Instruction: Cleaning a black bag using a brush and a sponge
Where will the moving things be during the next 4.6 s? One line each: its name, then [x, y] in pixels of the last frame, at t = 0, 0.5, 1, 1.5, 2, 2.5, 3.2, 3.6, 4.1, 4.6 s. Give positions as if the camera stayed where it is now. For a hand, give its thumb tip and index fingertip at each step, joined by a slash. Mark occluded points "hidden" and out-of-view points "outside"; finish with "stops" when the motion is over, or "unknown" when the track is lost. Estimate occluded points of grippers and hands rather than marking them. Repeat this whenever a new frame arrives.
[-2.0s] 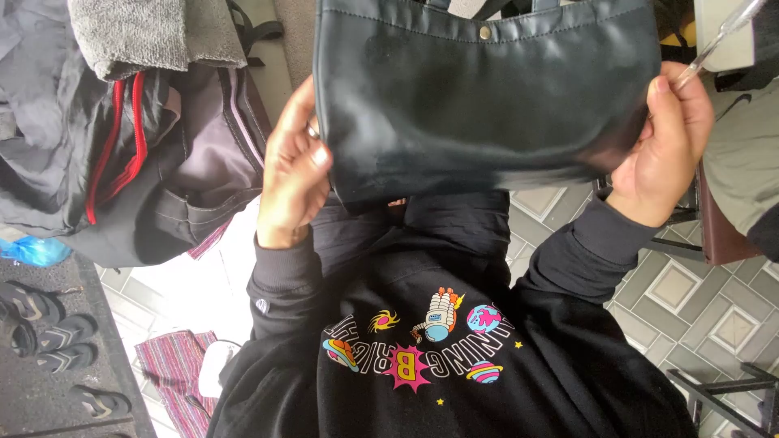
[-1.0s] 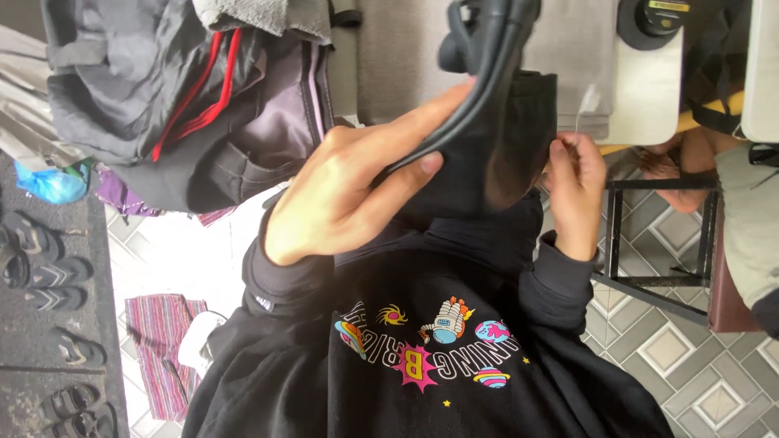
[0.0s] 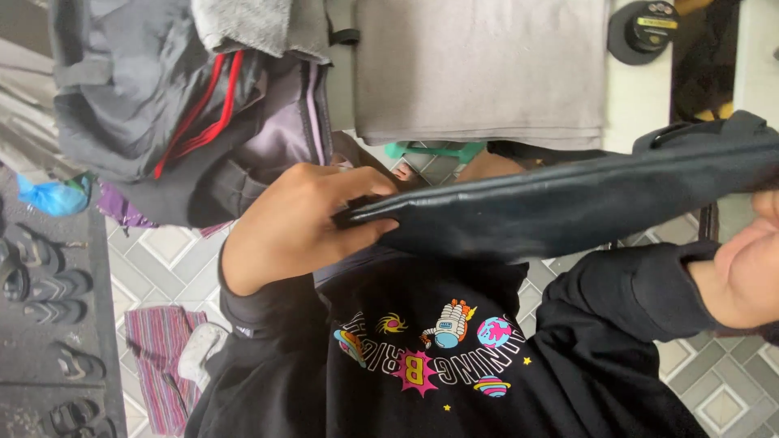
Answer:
black leather bag: [566, 201] [566, 137] [587, 164] [588, 165] [581, 157] [582, 161] [579, 155] [581, 156] [576, 155] [575, 157]
clear toothbrush with white bristles: [737, 172] outside outside [660, 186] [494, 177] [496, 174] [489, 185] [479, 180] stops
left hand: [379, 230]/[387, 204] [429, 121]/[414, 107] [464, 139]/[462, 121] [478, 135]/[477, 114] [483, 146]/[479, 123] [472, 156]/[476, 133] [480, 152]/[482, 126] [480, 151]/[485, 123] [479, 153]/[481, 127] [475, 154]/[479, 128]
right hand: outside/[770, 209] [755, 137]/outside [764, 183]/outside [647, 190]/[682, 148] [510, 190]/[504, 166] [497, 189]/[492, 160] [501, 196]/[496, 170] [493, 195]/[487, 165] stops

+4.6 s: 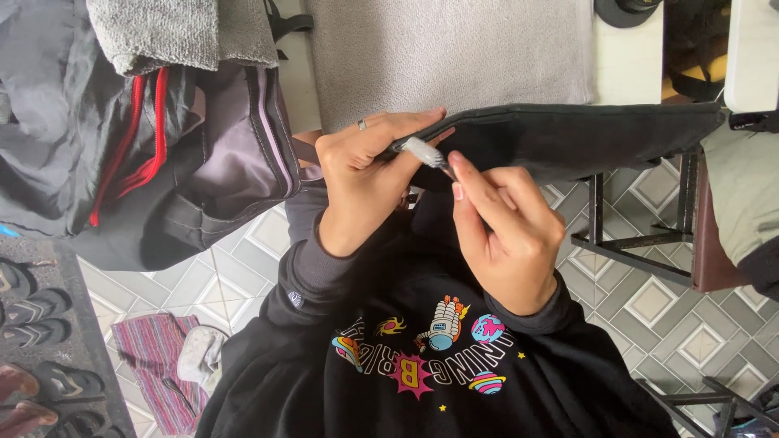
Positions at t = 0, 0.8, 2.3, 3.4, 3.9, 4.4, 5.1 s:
black leather bag: [548, 137] [545, 136] [548, 136] [494, 158] [493, 164] [487, 167] [511, 164]
clear toothbrush with white bristles: [449, 173] [450, 175] [468, 166] [486, 142] [484, 147] [480, 153] [528, 150]
left hand: [438, 143]/[436, 115] [429, 150]/[430, 120] [429, 149]/[431, 126] [433, 151]/[415, 147] [431, 154]/[416, 148] [427, 161]/[415, 150] [438, 162]/[415, 160]
right hand: [465, 185]/[455, 157] [463, 186]/[456, 159] [481, 166]/[481, 150] [503, 146]/[502, 130] [498, 150]/[498, 137] [495, 155]/[494, 143] [547, 153]/[543, 144]

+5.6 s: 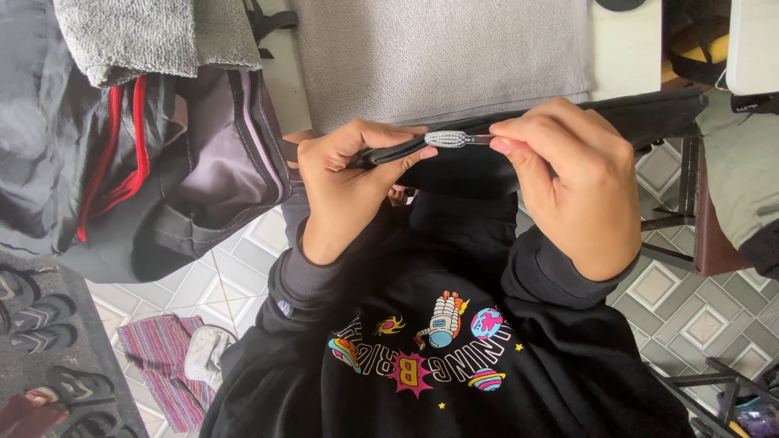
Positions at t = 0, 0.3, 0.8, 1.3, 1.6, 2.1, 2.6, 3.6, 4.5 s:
black leather bag: [487, 158] [505, 153] [487, 160] [512, 151] [488, 158] [510, 149] [474, 160] [586, 133] [490, 160]
clear toothbrush with white bristles: [481, 139] [527, 132] [481, 144] [533, 129] [486, 139] [539, 124] [463, 140] [418, 152] [493, 138]
right hand: [499, 137]/[497, 128] [546, 138]/[542, 132] [495, 145]/[494, 133] [548, 135]/[546, 129] [503, 141]/[499, 131] [554, 127]/[553, 121] [481, 142]/[480, 130] [436, 150]/[434, 140] [508, 139]/[511, 136]

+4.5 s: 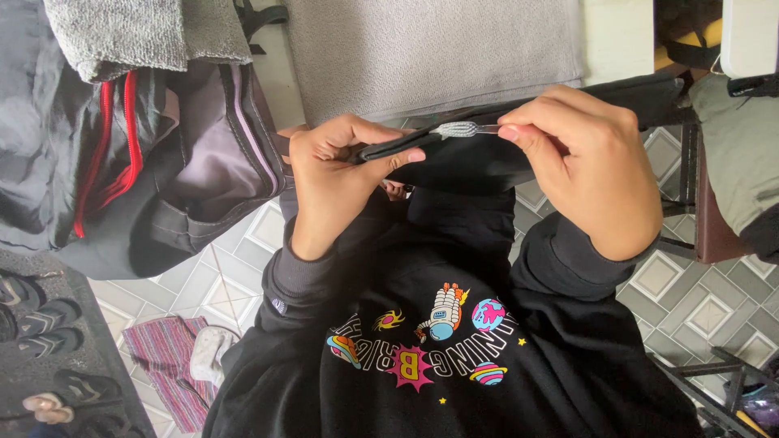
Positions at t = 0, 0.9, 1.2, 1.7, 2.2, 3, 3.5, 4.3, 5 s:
black leather bag: [487, 152] [509, 150] [504, 149] [507, 153] [519, 139] [511, 135] [514, 135] [500, 146] [493, 155]
clear toothbrush with white bristles: [489, 129] [582, 104] [580, 110] [592, 138] [488, 157] [492, 155] [478, 158] [535, 140] [506, 149]
left hand: [416, 157]/[397, 144] [404, 167]/[413, 142] [395, 152]/[409, 129] [428, 154]/[435, 133] [432, 146]/[428, 135] [428, 149]/[419, 139] [426, 150]/[417, 140] [421, 157]/[411, 145] [436, 156]/[428, 141]
right hand: [505, 130]/[507, 127] [586, 124]/[573, 85] [576, 124]/[574, 109] [568, 151]/[585, 123] [495, 164]/[497, 147] [499, 166]/[498, 145] [489, 169]/[485, 148] [538, 154]/[537, 135] [514, 161]/[511, 144]

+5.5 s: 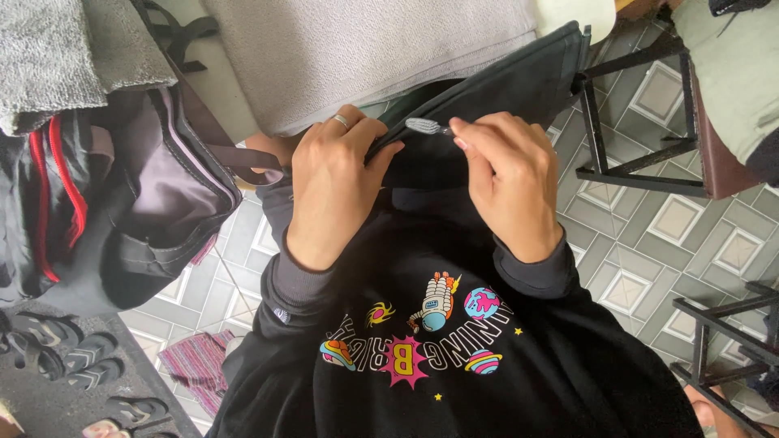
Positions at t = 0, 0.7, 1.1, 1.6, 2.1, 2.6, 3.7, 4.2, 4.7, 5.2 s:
black leather bag: [448, 136] [446, 136] [452, 136] [455, 141] [457, 137] [455, 141] [462, 142] [470, 143] [474, 145] [475, 147]
clear toothbrush with white bristles: [449, 131] [490, 106] [486, 113] [490, 115] [519, 99] [479, 120] [533, 100] [543, 93] [514, 110] [536, 100]
left hand: [392, 151]/[380, 136] [392, 153]/[381, 142] [420, 147]/[400, 136] [422, 145]/[410, 136] [423, 147]/[412, 141] [415, 155]/[407, 143] [436, 140]/[433, 132] [432, 154]/[433, 136] [434, 160]/[437, 141] [434, 167]/[437, 148]
right hand: [467, 141]/[454, 125] [501, 119]/[494, 101] [497, 113]/[488, 109] [502, 119]/[492, 113] [528, 106]/[518, 97] [491, 124]/[477, 116] [545, 103]/[533, 97] [552, 108]/[553, 90] [526, 123]/[522, 102] [546, 114]/[544, 95]

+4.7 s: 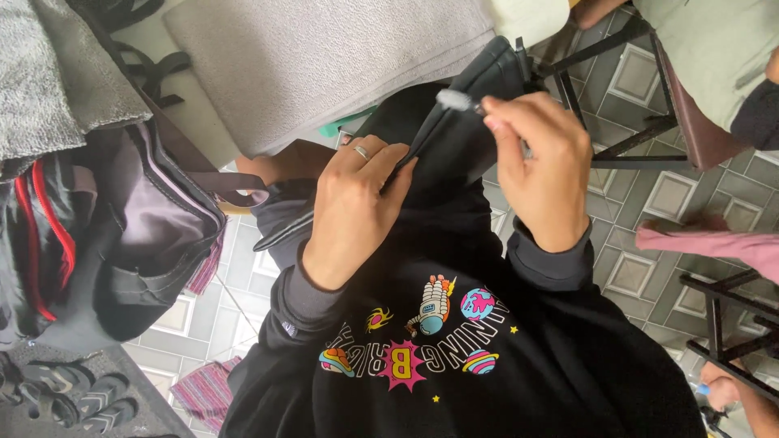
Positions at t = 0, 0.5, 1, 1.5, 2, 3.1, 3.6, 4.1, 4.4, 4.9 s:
clear toothbrush with white bristles: [480, 109] [500, 98] [515, 96] [535, 89] [525, 95] [521, 98] [498, 110] [510, 82] [501, 89] [531, 72]
left hand: [407, 167]/[407, 149] [408, 174]/[408, 156] [407, 175]/[407, 159] [407, 178]/[406, 160] [409, 177]/[409, 161] [411, 175]/[409, 159] [409, 174]/[407, 158] [401, 174]/[399, 159] [403, 176]/[399, 161] [394, 167]/[385, 156]
right hand: [493, 121]/[486, 101] [512, 110]/[506, 91] [526, 111]/[521, 93] [544, 105]/[539, 84] [538, 110]/[532, 92] [535, 110]/[528, 90] [512, 119]/[505, 104] [524, 97]/[517, 78] [515, 104]/[509, 85] [524, 90]/[520, 70]

